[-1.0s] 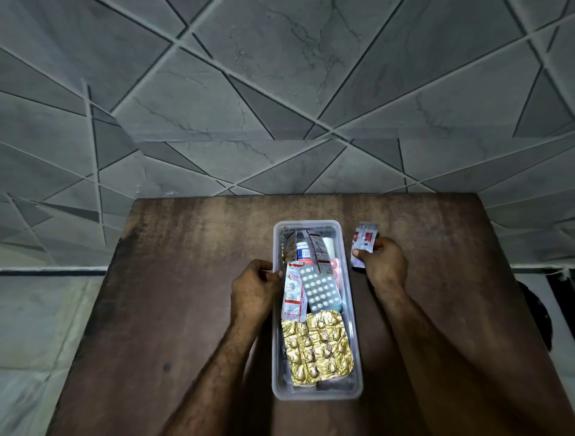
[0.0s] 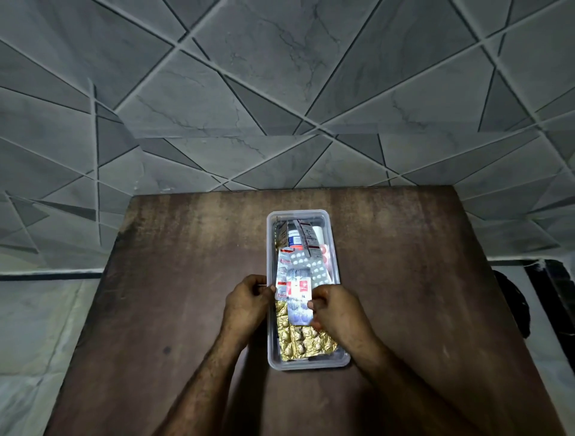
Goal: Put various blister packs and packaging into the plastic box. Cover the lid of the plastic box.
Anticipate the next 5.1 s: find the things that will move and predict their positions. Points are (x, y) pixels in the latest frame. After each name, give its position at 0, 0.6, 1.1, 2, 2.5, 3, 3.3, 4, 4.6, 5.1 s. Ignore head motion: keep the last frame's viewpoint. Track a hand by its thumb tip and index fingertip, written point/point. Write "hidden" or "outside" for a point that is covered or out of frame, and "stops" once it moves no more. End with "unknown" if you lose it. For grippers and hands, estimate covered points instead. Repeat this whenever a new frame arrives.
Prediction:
silver and purple blister pack with red label: (299, 300) (296, 314) (296, 314) (296, 314) (296, 314) (296, 314) hidden hidden hidden hidden
blue-gray rectangular plastic lid: hidden hidden hidden (347, 282) (368, 250) (330, 234) (309, 258) (297, 267) (299, 284) (299, 284)
clear rectangular plastic box: (305, 288) (305, 288) (300, 288) (291, 289) (299, 293) (296, 301) (296, 301) (296, 301) hidden hidden
left hand: (276, 285)/(270, 283) (278, 312)/(275, 284) (271, 314)/(267, 283) (259, 315)/(259, 282) (268, 313)/(269, 282) (277, 269)/(267, 256) (302, 255)/(304, 263) (275, 269)/(273, 256) (268, 284)/(266, 288) (267, 284)/(267, 281)
right hand: (311, 305)/(303, 306) (338, 291)/(334, 287) (343, 305)/(344, 302) (375, 292)/(377, 285) (404, 258)/(405, 247) (343, 275)/(346, 256) (297, 298)/(299, 275) (328, 293)/(333, 276) (330, 310)/(335, 291) (328, 304)/(333, 295)

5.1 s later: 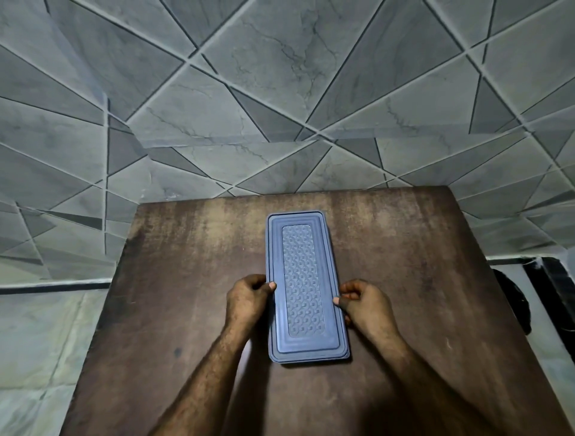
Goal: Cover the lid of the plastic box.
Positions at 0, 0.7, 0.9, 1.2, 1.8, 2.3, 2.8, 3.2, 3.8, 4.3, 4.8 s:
blue-gray rectangular plastic lid: (305, 283) (304, 285) (303, 286) (304, 288) (303, 287) (304, 287) (304, 289) (304, 289) (304, 292) stops
left hand: (274, 283)/(273, 281) (269, 214)/(270, 230) (275, 212)/(273, 224) (275, 213)/(269, 222) (273, 232)/(272, 234) (273, 269)/(272, 272) (276, 291)/(273, 294) (275, 331)/(272, 329) (276, 347)/(274, 343) (276, 357)/(270, 350) (275, 334)/(267, 330)
right hand: (333, 301)/(337, 292) (322, 213)/(323, 219) (317, 207)/(321, 221) (320, 210)/(324, 220) (319, 221)/(320, 231) (327, 263)/(327, 266) (328, 281)/(329, 285) (336, 324)/(337, 325) (335, 335)/(340, 339) (336, 352)/(343, 352) (349, 335)/(351, 347)

